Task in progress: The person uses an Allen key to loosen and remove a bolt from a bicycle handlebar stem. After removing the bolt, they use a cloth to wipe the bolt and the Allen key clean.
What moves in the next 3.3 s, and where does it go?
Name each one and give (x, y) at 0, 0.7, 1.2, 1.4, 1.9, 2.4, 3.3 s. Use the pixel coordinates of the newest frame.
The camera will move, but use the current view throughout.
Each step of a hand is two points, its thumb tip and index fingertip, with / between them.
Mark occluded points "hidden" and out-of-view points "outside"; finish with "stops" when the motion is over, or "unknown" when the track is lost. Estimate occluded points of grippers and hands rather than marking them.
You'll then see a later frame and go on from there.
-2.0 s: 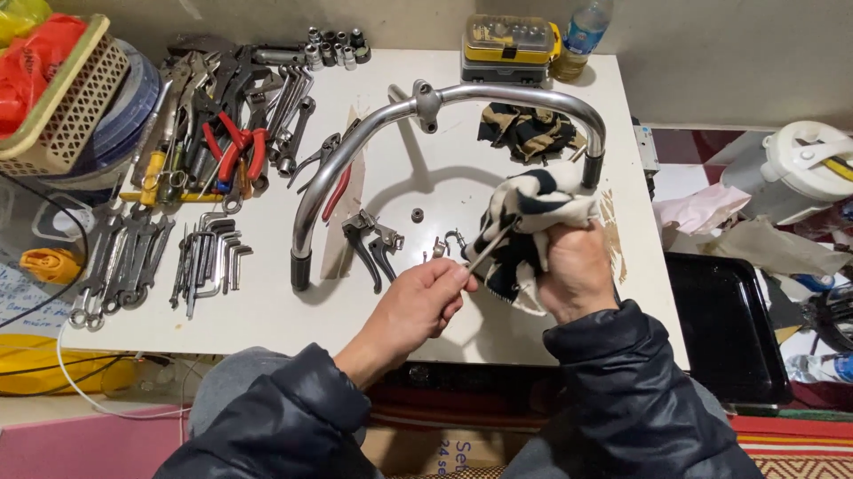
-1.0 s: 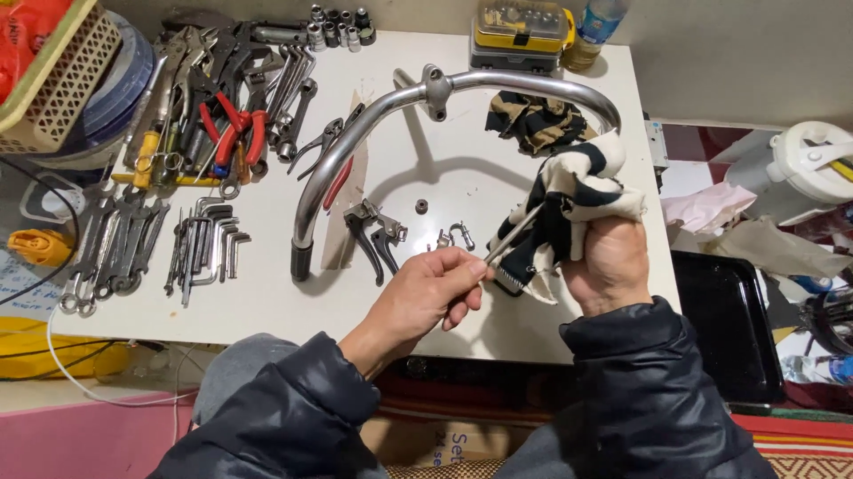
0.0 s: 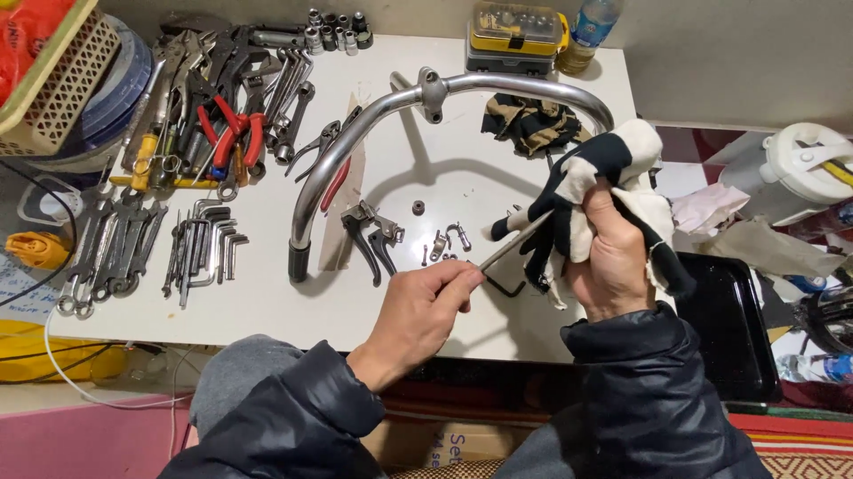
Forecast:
long steel stem bolt: (517, 239) (507, 247) (505, 247) (503, 254) (507, 213) (506, 242) (444, 186)
black and white striped cloth: (600, 197) (590, 210) (574, 213) (575, 211) (520, 244) (564, 233) (515, 260)
left hand: (478, 274)/(486, 285) (475, 275)/(489, 297) (479, 270)/(494, 290) (483, 270)/(498, 284) (463, 258)/(485, 268) (482, 269)/(491, 285) (469, 187)/(462, 220)
right hand: (595, 175)/(575, 155) (614, 154)/(603, 165) (599, 175)/(556, 188) (581, 176)/(546, 176) (492, 224)/(475, 220) (528, 205)/(506, 202) (470, 270)/(446, 247)

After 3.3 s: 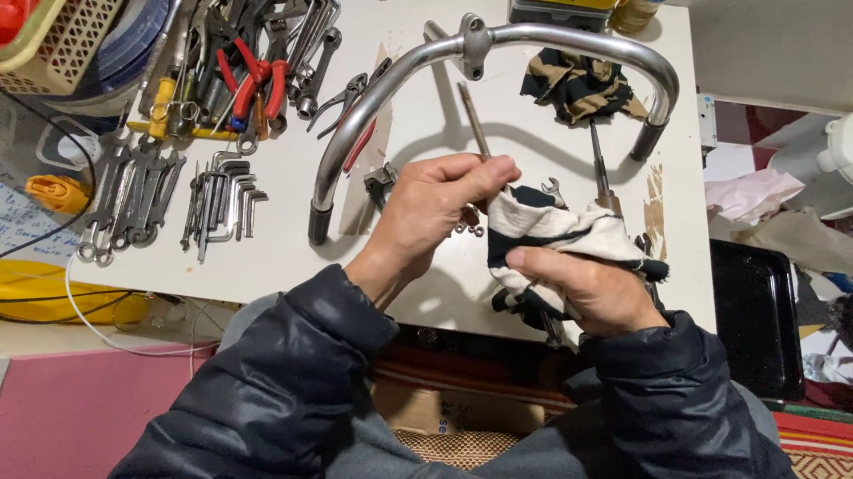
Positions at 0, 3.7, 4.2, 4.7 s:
long steel stem bolt: (484, 152) (450, 253) (447, 247) (446, 241)
black and white striped cloth: (553, 239) (597, 245) (622, 241) (610, 223)
left hand: (512, 154)/(501, 191) (486, 246)/(469, 275) (487, 238)/(473, 266) (490, 232)/(475, 269)
right hand: (503, 247)/(477, 219) (581, 235)/(552, 271) (583, 222)/(585, 202) (563, 231)/(597, 208)

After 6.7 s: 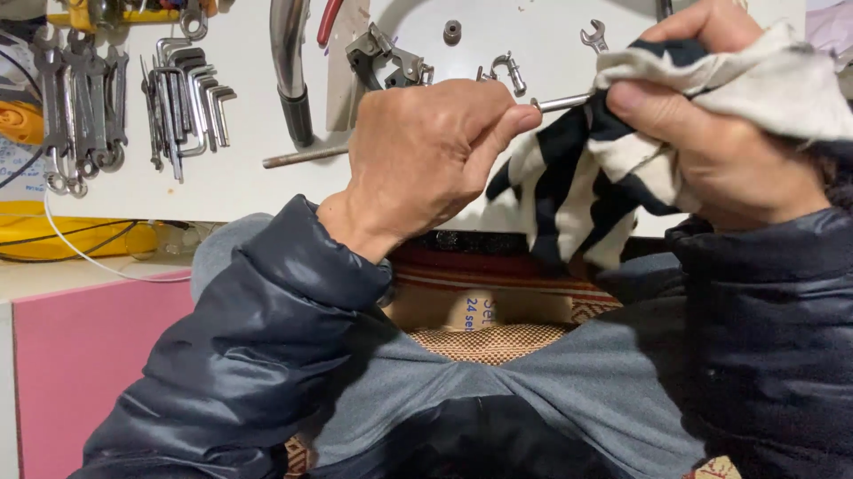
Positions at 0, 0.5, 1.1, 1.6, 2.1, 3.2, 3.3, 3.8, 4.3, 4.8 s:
long steel stem bolt: (446, 126) (469, 116) (500, 91) (562, 105) (552, 112) (556, 125) (546, 124) (574, 123) (614, 44) (666, 89)
black and white striped cloth: (653, 133) (704, 77) (645, 99) (635, 80) (609, 102) (630, 94) (611, 114) (686, 42) (629, 114) (772, 17)
left hand: (532, 113)/(478, 150) (520, 101)/(508, 126) (520, 89)/(524, 98) (563, 102)/(575, 131) (562, 103)/(549, 134) (567, 104)/(563, 145) (559, 100)/(556, 135) (558, 137)/(573, 150) (545, 121)/(555, 147) (543, 180)/(559, 184)
right hand: (614, 90)/(650, 48) (705, 24)/outside outside outside (607, 41)/(624, 34) (636, 18)/(622, 55) (601, 55)/(634, 46) outside (593, 59)/(639, 44) outside

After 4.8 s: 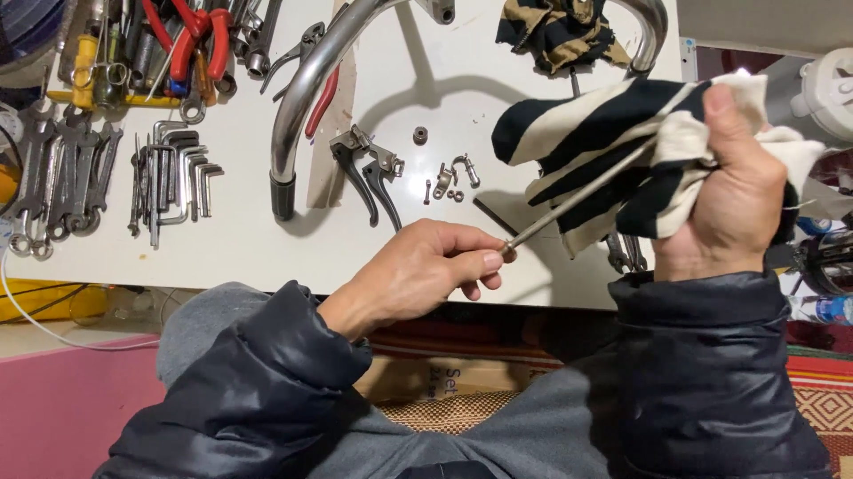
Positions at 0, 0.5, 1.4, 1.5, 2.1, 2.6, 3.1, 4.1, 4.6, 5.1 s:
long steel stem bolt: (584, 194) (597, 112) (623, 124) (610, 164) (605, 106) (603, 186) (593, 142) (573, 165) (552, 192) (493, 173)
black and white striped cloth: (646, 153) (563, 215) (601, 191) (634, 160) (579, 221) (668, 160) (591, 203) (585, 202) (593, 193) (614, 177)
left hand: (497, 258)/(510, 262) (503, 236)/(504, 228) (515, 241)/(531, 241) (513, 255)/(525, 249) (510, 245)/(496, 242) (513, 268)/(513, 273) (510, 246)/(526, 258) (511, 246)/(523, 272) (524, 233)/(538, 234) (492, 180)/(499, 196)
right hand: (713, 87)/(694, 104) (531, 184)/(565, 169) (590, 163)/(650, 155) (668, 115)/(701, 119) (535, 182)/(563, 172) (708, 92)/(700, 98) (578, 153)/(580, 170) (575, 158)/(590, 153) (597, 144)/(639, 126) (659, 123)/(643, 109)

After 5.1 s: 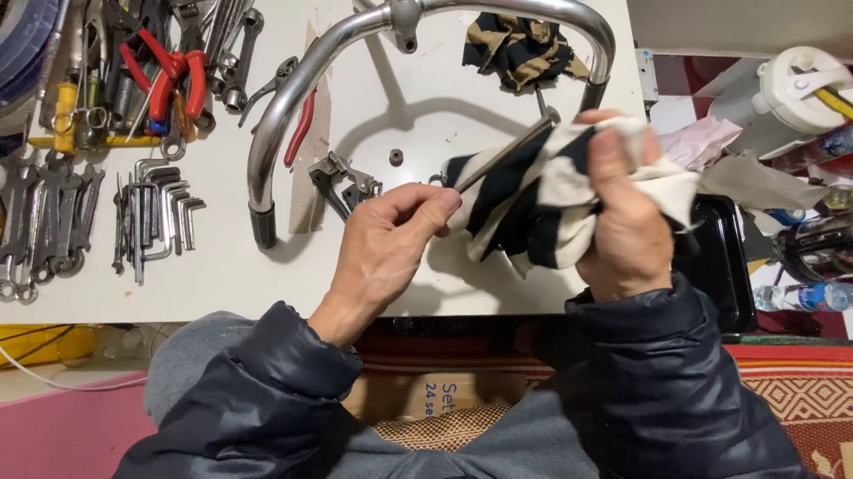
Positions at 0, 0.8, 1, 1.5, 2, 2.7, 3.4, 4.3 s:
long steel stem bolt: (456, 192) (469, 217) (473, 220) (471, 223) (480, 224) (480, 233) (462, 226) (465, 239)
black and white striped cloth: (566, 189) (580, 185) (590, 191) (590, 184) (577, 197) (574, 219) (584, 209) (574, 211)
left hand: (455, 198)/(465, 212) (472, 214)/(473, 249) (477, 221)/(474, 248) (470, 222)/(477, 241) (478, 223)/(477, 257) (480, 231)/(474, 256) (468, 218)/(470, 249) (480, 231)/(470, 260)
right hand: (599, 137)/(587, 124) (574, 154)/(592, 133) (587, 145)/(610, 148) (588, 154)/(604, 131) (615, 142)/(614, 140) (588, 168)/(609, 159) (611, 150)/(648, 155) (568, 182)/(585, 169)

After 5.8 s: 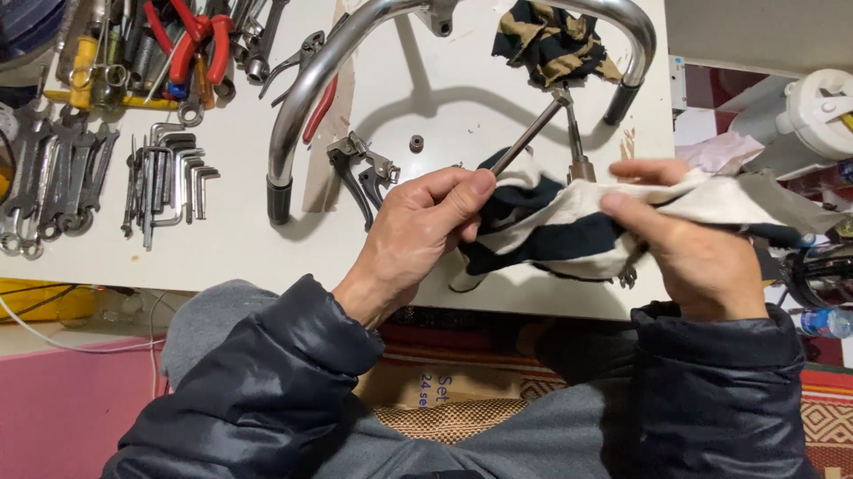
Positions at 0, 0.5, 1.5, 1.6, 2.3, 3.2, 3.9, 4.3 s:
long steel stem bolt: (477, 190) (504, 201) (488, 210) (491, 215) (508, 233) (504, 228) (486, 239) (471, 244)
black and white striped cloth: (580, 224) (505, 241) (578, 205) (595, 194) (592, 224) (606, 196) (577, 222) (582, 239)
left hand: (487, 179)/(492, 207) (510, 197)/(516, 223) (507, 197)/(515, 204) (508, 208)/(512, 222) (522, 226)/(517, 247) (521, 220)/(514, 249) (511, 224)/(509, 258) (516, 233)/(480, 264)
right hand: (606, 200)/(610, 173) (576, 224)/(584, 179) (641, 157)/(593, 132) (658, 157)/(618, 129) (638, 175)/(625, 147) (611, 197)/(615, 137) (580, 191)/(580, 181) (573, 211)/(567, 197)

